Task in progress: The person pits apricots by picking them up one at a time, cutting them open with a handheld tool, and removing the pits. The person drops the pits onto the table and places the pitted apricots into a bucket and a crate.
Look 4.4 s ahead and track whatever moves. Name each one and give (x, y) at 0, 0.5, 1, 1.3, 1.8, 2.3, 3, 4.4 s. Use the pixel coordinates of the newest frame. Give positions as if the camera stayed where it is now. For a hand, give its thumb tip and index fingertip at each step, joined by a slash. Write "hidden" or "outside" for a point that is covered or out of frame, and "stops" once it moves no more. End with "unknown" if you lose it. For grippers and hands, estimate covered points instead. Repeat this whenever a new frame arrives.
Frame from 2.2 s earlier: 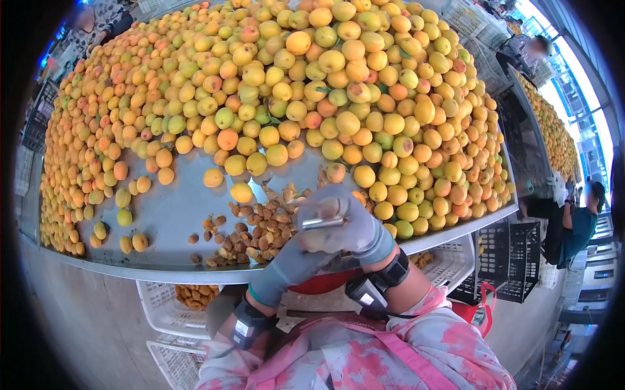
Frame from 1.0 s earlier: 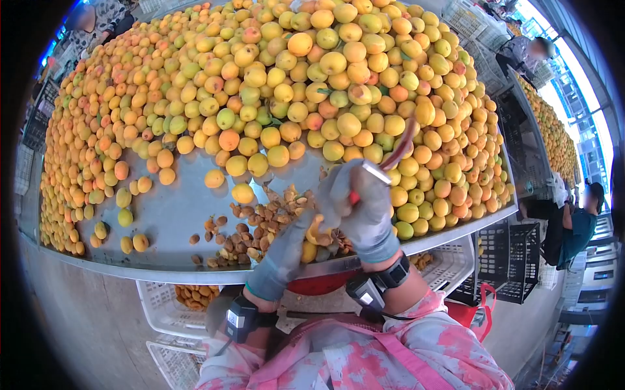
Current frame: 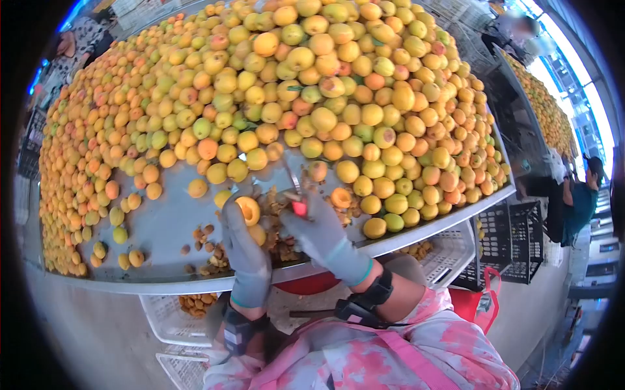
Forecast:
red-handled pitting knife: (297, 195) (284, 218) (291, 214) (298, 212) (298, 212) (394, 227) (355, 194) (323, 191)
orange apricot: (250, 218) (262, 219) (269, 222) (274, 219) (280, 221) (371, 250) hidden hidden
orange apricot: hidden hidden hidden hidden hidden (314, 215) (314, 215) (300, 212)
left hand: (229, 207)/(241, 190) (244, 206)/(257, 188) (246, 215)/(259, 196) (260, 210)/(265, 192) (261, 211)/(273, 195) (236, 203)/(260, 178) (243, 195)/(265, 179) (291, 215)/(303, 193)
right hand: (284, 214)/(284, 194) (274, 205)/(268, 205) (287, 199)/(269, 206) (294, 196)/(278, 200) (295, 193)/(276, 199) (388, 233)/(363, 229) (352, 209)/(352, 187) (322, 202)/(326, 178)

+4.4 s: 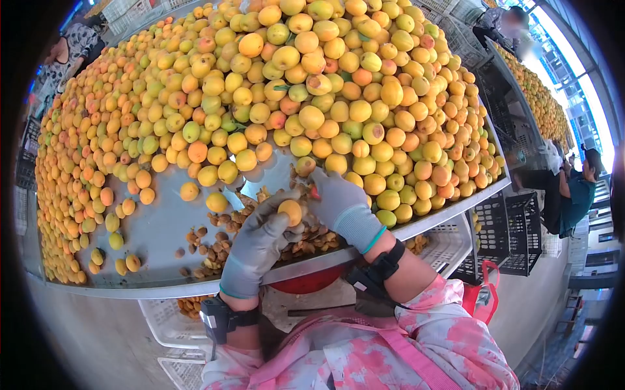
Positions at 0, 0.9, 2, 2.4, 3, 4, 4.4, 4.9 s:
red-handled pitting knife: (313, 190) (444, 241) (289, 202) (274, 204) (272, 210) (270, 201) (277, 199) (273, 208)
orange apricot: (289, 212) (282, 206) (242, 196) (254, 198) (256, 208) (266, 206) (267, 207) (261, 215)
left hand: (280, 215)/(292, 192) (271, 205)/(284, 186) (230, 199)/(242, 181) (239, 202)/(261, 182) (252, 212)/(263, 192) (266, 213)/(274, 194) (267, 211)/(276, 196) (265, 220)/(264, 204)
right hand: (313, 201)/(317, 177) (436, 252)/(445, 235) (285, 221)/(281, 190) (281, 227)/(281, 179) (279, 231)/(275, 184) (277, 229)/(277, 192) (282, 229)/(281, 195) (279, 233)/(273, 202)

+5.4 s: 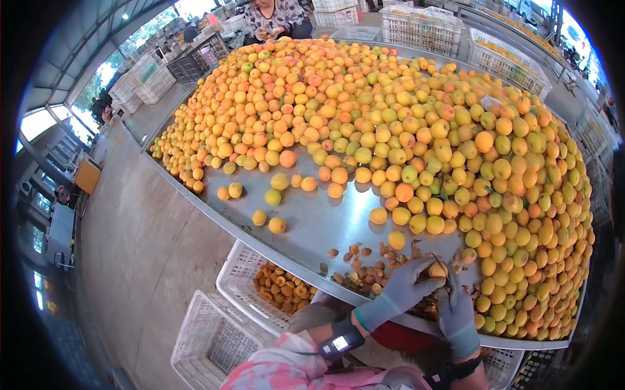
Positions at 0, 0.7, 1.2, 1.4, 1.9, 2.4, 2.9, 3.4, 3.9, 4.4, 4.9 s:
red-handled pitting knife: (446, 274) (447, 276) (444, 279) (442, 279) (436, 280) (462, 280) (474, 325) (498, 389) (534, 296) (504, 279) (495, 275)
orange apricot: (436, 271) (442, 269) (436, 270) (437, 271) (438, 277) (449, 273) (445, 279) (445, 282) (449, 287) (447, 286) (443, 288)
left hand: (441, 280)/(439, 258) (444, 279)/(444, 256) (439, 280)/(436, 258) (448, 280)/(440, 254) (446, 282)/(444, 264) (444, 280)/(448, 262) (450, 279)/(450, 264) (447, 289)/(451, 271) (453, 293)/(457, 280) (458, 295)/(459, 281) (456, 296)/(453, 284)
right hand: (441, 292)/(449, 267) (439, 293)/(456, 259) (442, 290)/(453, 260) (439, 291)/(451, 262) (434, 292)/(440, 270) (463, 286)/(456, 268) (471, 336)/(472, 316) (492, 389)/(504, 381) (530, 284)/(528, 277) (489, 267)/(490, 264) (473, 265)/(476, 258)

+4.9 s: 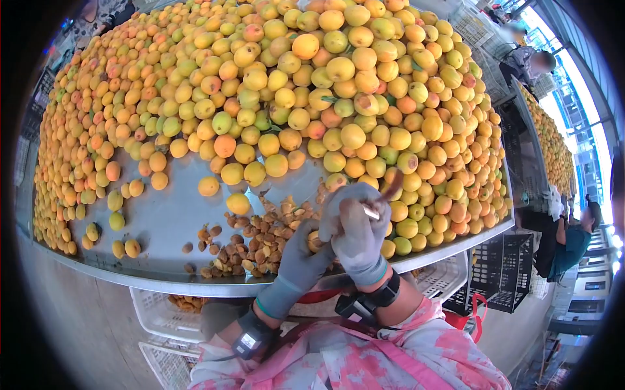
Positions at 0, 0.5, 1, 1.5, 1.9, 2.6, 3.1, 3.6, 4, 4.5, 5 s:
red-handled pitting knife: (371, 211) (365, 180) (361, 184) (358, 187) (359, 184) (312, 218) (320, 219) (361, 239) (449, 278) (383, 207) (369, 213)
orange apricot: (315, 240) (323, 246) (330, 248) (331, 248) (303, 229) (298, 227) (299, 229) (339, 247) hidden hidden hidden
yellow apricot: (378, 208) (378, 208) (378, 208) (378, 208) (378, 208) (378, 208) (378, 208) (378, 208) (378, 208) (375, 204) (350, 220)
left hand: (336, 243)/(327, 230) (342, 251)/(336, 228) (350, 262)/(341, 231) (331, 235)/(333, 236) (291, 204)/(314, 213) (260, 206)/(305, 201) (251, 218)/(291, 209) (318, 249)/(342, 229) (301, 233)/(323, 216) (304, 224)/(324, 210) (316, 230)/(321, 208)
right hand: (331, 208)/(334, 197) (352, 169)/(339, 195) (371, 157)/(354, 179) (371, 160)/(355, 177) (345, 176)/(339, 182) (300, 234)/(304, 207) (307, 233)/(302, 220) (343, 251)/(342, 234) (440, 283)/(444, 266) (374, 215)/(384, 199) (353, 228)/(357, 209)

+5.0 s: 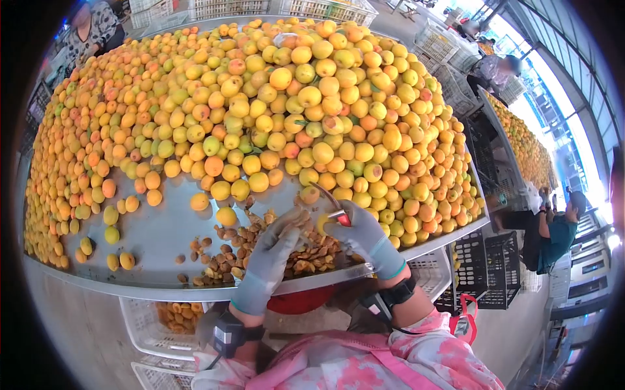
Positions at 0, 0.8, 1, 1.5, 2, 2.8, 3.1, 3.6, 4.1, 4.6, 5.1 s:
red-handled pitting knife: (340, 214) (306, 228) (301, 229) (301, 225) (301, 227) (304, 233) (310, 227) (303, 233) (297, 234) stops
yellow apricot: (325, 224) (275, 216) (279, 219) (285, 225) (283, 230) (285, 228) (275, 220) (280, 226) stops
left hand: (295, 227)/(299, 212) (269, 220)/(273, 201) (273, 223)/(279, 204) (278, 231)/(281, 207) (282, 237)/(283, 214) (280, 231)/(283, 212) (267, 223)/(278, 205) (274, 228)/(280, 209) (275, 234)/(281, 215) (280, 235)/(285, 218) (284, 236)/(288, 220)
right hand: (327, 227)/(330, 212) (303, 239)/(302, 209) (296, 243)/(300, 210) (299, 238)/(300, 203) (292, 238)/(298, 202) (311, 219)/(293, 235) (311, 230)/(300, 213) (300, 247)/(306, 206) (297, 249)/(298, 209) stops

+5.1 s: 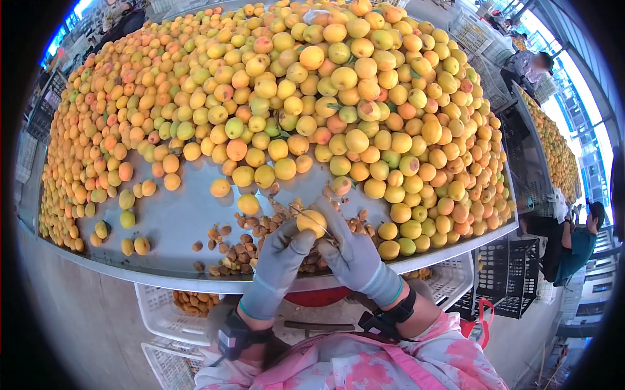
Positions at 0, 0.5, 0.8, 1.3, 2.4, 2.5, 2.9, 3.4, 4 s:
red-handled pitting knife: (326, 232) (324, 231) (324, 233) (323, 234) (316, 236) (318, 238) (342, 223) (362, 218) (460, 292)
left hand: (310, 233)/(315, 215) (306, 228)/(311, 212) (313, 233)/(305, 206) (312, 235)/(302, 205) (317, 230)/(311, 215) (318, 231)/(312, 218) (314, 235)/(320, 214) (317, 229)/(316, 203) (318, 230)/(317, 208)
right hand: (321, 247)/(325, 201) (319, 246)/(325, 200) (318, 247)/(321, 203) (316, 247)/(318, 205) (314, 253)/(319, 207) (316, 253)/(321, 207) (336, 235)/(330, 201) (357, 231)/(349, 199) (457, 302)/(457, 285)

